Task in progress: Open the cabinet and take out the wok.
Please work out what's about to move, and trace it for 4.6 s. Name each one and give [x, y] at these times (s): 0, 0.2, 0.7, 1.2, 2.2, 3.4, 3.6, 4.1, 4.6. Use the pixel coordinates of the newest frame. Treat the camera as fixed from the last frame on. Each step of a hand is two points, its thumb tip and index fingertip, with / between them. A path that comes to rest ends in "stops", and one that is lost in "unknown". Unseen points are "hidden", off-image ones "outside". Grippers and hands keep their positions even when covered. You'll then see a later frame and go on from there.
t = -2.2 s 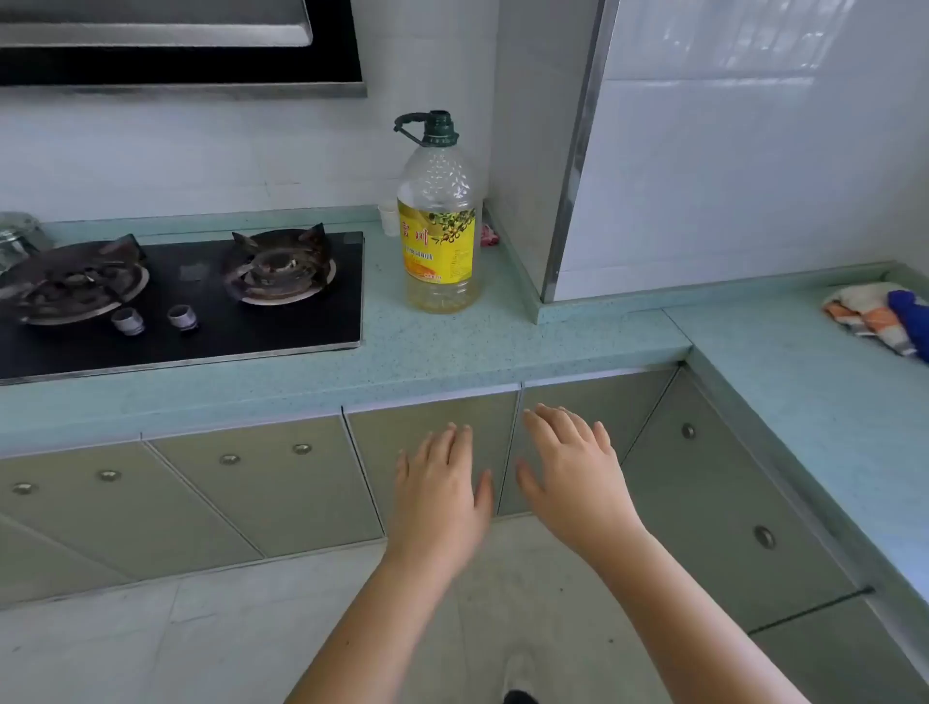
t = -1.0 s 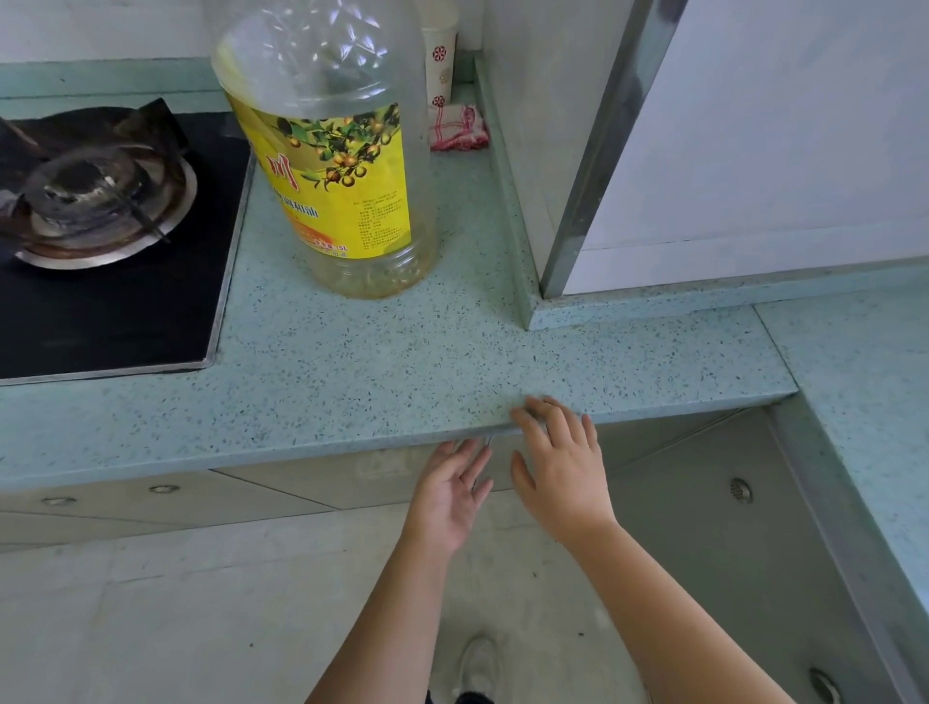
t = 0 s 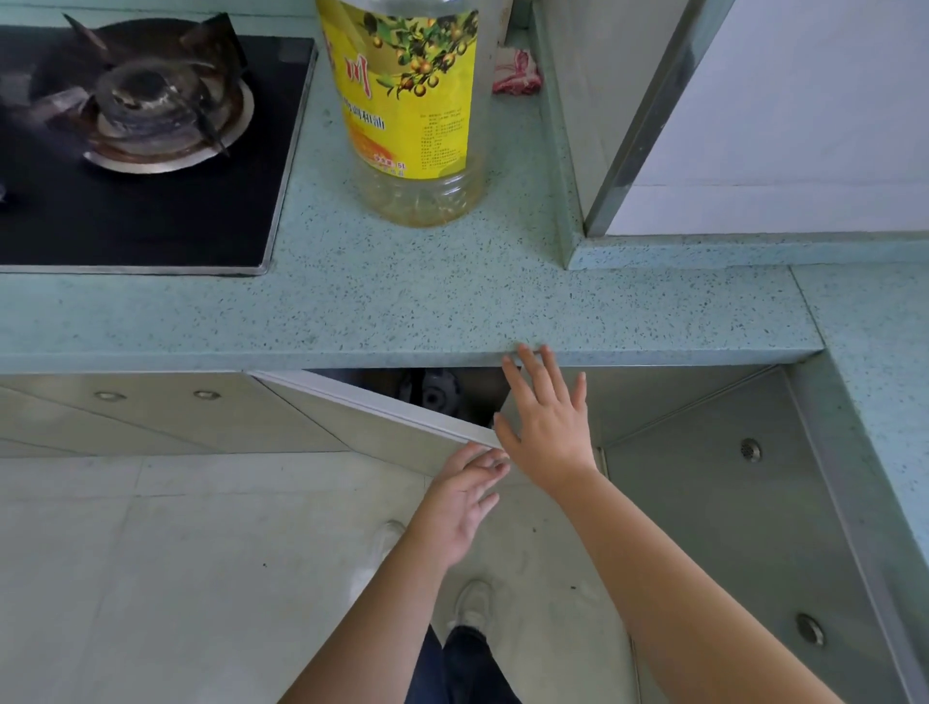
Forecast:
olive-green cabinet door: [389, 428] [384, 436] [355, 478] [303, 501] [258, 506] [275, 457] stops
left hand: [497, 468]/[497, 441] [494, 500]/[489, 476] [444, 603]/[446, 557] outside/[310, 648] outside/[86, 668] [385, 428]/[369, 407] [392, 417]/[375, 398] [411, 408]/[395, 392] [425, 406]/[414, 388]
right hand: [498, 414]/[507, 357] [494, 414]/[505, 353] [468, 494]/[476, 430] [371, 627]/[381, 547] [248, 662]/[257, 576] [412, 420]/[414, 390] [409, 413]/[412, 392] [415, 390]/[422, 378] [410, 385]/[409, 388]

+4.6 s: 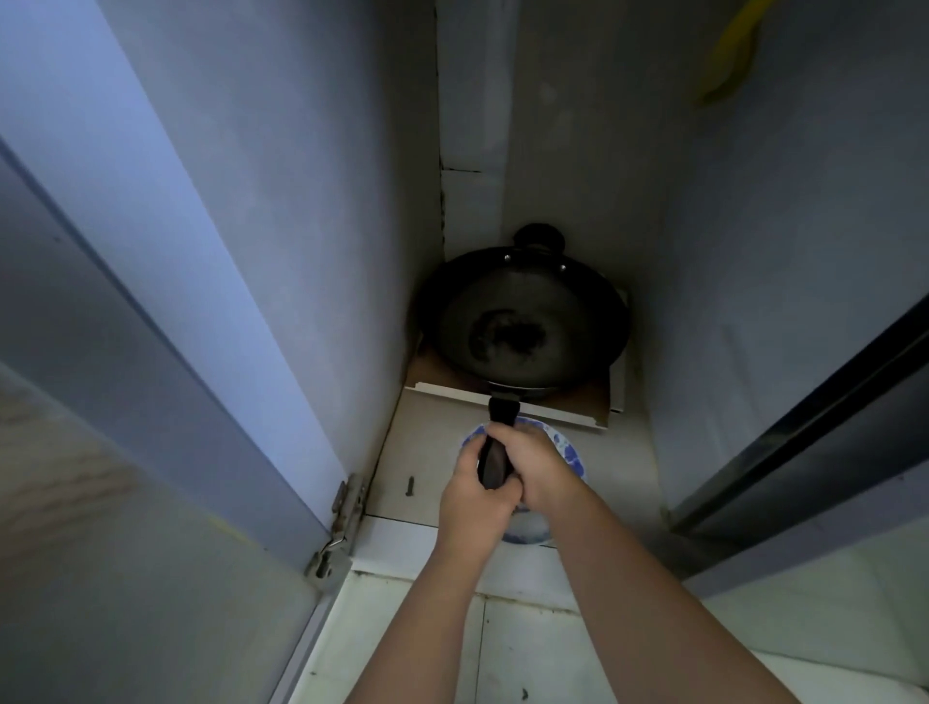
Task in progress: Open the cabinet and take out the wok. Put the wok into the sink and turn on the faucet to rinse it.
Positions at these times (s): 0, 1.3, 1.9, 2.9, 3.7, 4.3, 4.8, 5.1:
black wok with long handle: [520, 322] [531, 300] [578, 121] hidden hidden hidden hidden hidden
left hand: [518, 480]/[495, 432] [533, 489]/[512, 405] [568, 654]/[597, 502] unknown
right hand: [485, 427]/[482, 435] [494, 406]/[494, 421] [487, 447]/[498, 482] unknown

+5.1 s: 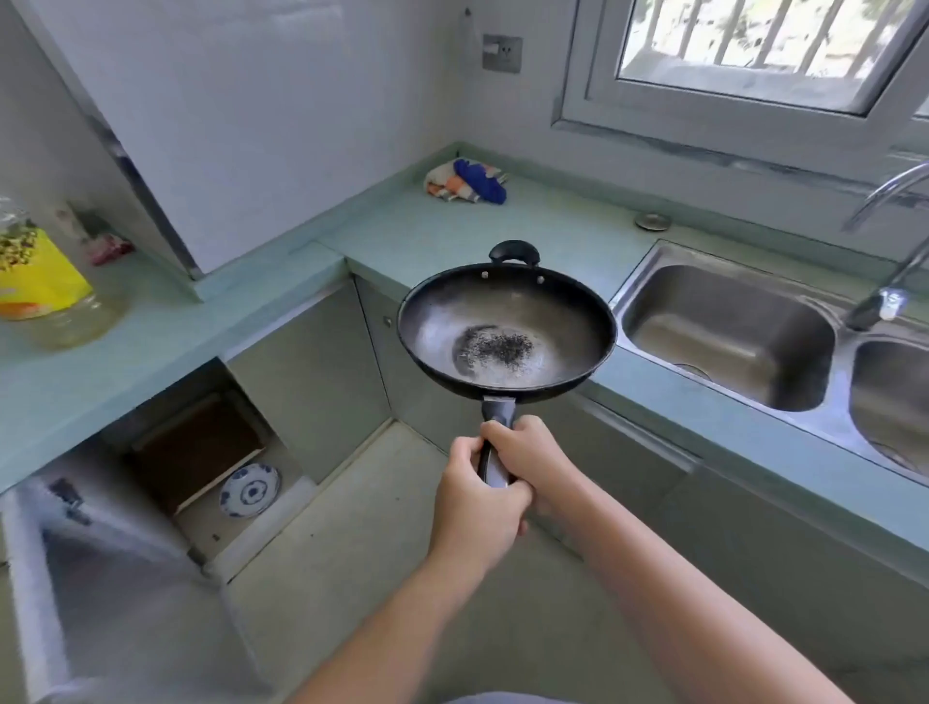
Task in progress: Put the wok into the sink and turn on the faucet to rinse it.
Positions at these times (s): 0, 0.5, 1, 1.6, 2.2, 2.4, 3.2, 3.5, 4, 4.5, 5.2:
black wok with long handle: [507, 331] [706, 329] [753, 303] [748, 320] [744, 327] [744, 327] [736, 332] stops
left hand: [518, 486]/[512, 454] [720, 468]/[712, 432] [751, 400]/[748, 371] [737, 418]/[736, 388] [728, 431]/[725, 395] [728, 433]/[719, 390] [758, 388]/[767, 362] [804, 356]/[808, 338] [838, 331]/[816, 332] [840, 331]/[816, 332] [769, 371]/[759, 357]
right hand: [484, 432]/[502, 444] [675, 413]/[696, 428] [716, 363]/[736, 368] [704, 386]/[717, 389] [701, 387]/[707, 399] [705, 387]/[712, 396] [827, 371]/[847, 361] [863, 353]/[884, 343] [876, 355]/[880, 323] [890, 331]/[890, 316] [815, 367]/[828, 352]

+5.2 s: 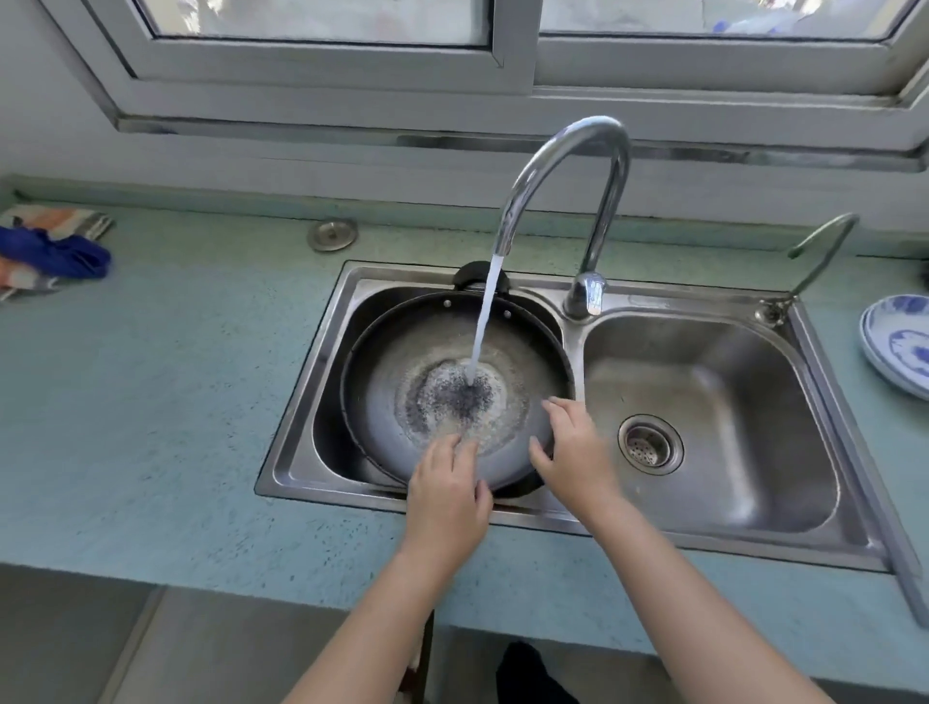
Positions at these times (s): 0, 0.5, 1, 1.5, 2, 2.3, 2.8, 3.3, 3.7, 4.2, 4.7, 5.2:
black wok with long handle: [457, 389] [450, 397] [449, 398] [452, 397] [450, 400] [444, 401] [439, 400] [457, 399] [456, 389] [454, 384] [455, 380] [454, 370]
left hand: [479, 493]/[470, 457] [443, 595]/[419, 528] [439, 614]/[431, 566] [405, 623]/[397, 583] [435, 620]/[425, 568] [436, 615]/[428, 566] [430, 620]/[424, 571] [422, 624]/[406, 577] [392, 630]/[390, 568] [386, 628]/[381, 612] [364, 624]/[368, 604] [375, 629]/[379, 605]
right hand: [535, 440]/[546, 404] [458, 543]/[467, 519] [423, 559]/[413, 575] [395, 550]/[404, 572] [414, 558]/[406, 579] [428, 562]/[410, 583] [414, 557]/[397, 581] [420, 548]/[386, 563] [397, 547]/[371, 556] [387, 540]/[372, 560] [366, 536]/[357, 554] [358, 531]/[373, 550]

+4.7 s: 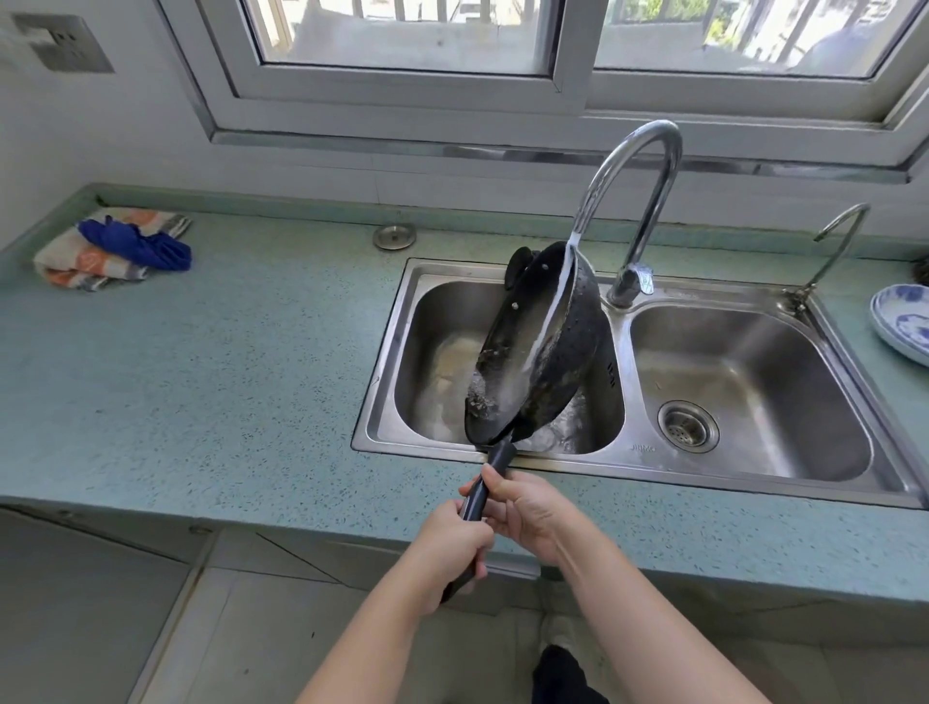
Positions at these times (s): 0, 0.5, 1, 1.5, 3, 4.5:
black wok with long handle: [534, 345] [536, 334] [529, 340] [541, 339] [528, 344] [559, 335]
left hand: [482, 543]/[487, 522] [496, 542]/[499, 520] [536, 556]/[519, 543] [538, 529]/[532, 543] [538, 542]/[534, 546] [523, 518]/[522, 531]
right hand: [476, 469]/[470, 482] [473, 460]/[487, 476] [488, 475]/[512, 485] [493, 473]/[510, 487] [492, 478]/[524, 485] [504, 474]/[516, 483]

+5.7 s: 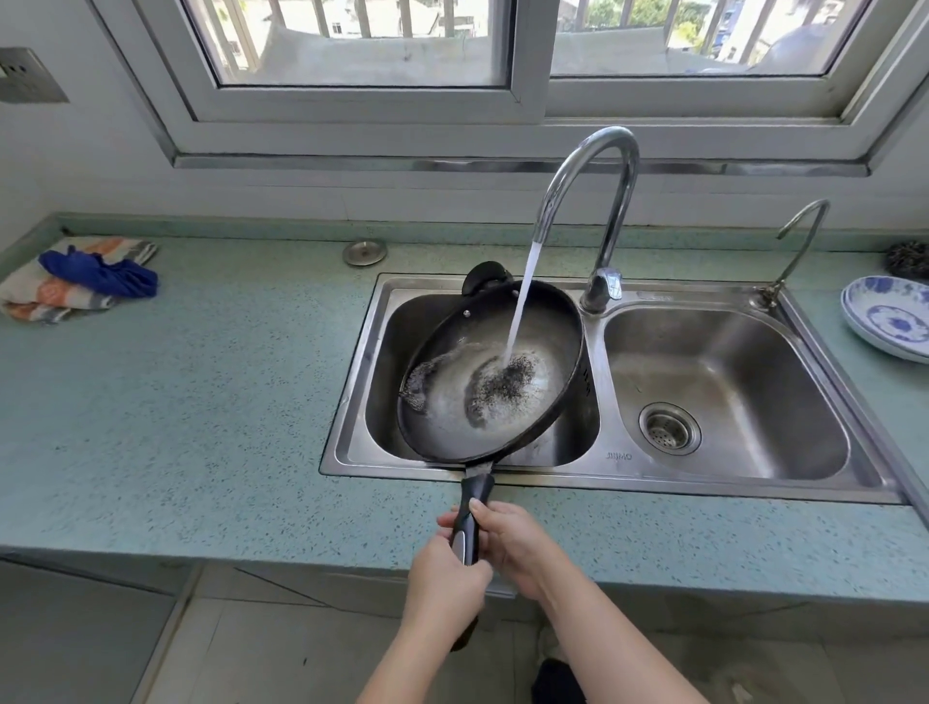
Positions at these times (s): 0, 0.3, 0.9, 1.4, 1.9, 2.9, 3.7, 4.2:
black wok with long handle: [491, 373] [489, 379] [484, 379] [453, 360] [444, 357] [461, 346] [483, 332] [497, 328]
left hand: [477, 559]/[472, 540] [516, 579]/[511, 572] [532, 561]/[524, 566] [468, 551]/[462, 527] [468, 590]/[457, 577] [446, 568]/[430, 560] [471, 559]/[452, 547] [484, 552]/[466, 541]
right hand: [463, 504]/[444, 515] [488, 507]/[477, 518] [488, 511]/[481, 525] [424, 492]/[435, 506] [427, 504]/[431, 510] [418, 505]/[422, 498] [442, 500]/[438, 490] [457, 494]/[452, 482]

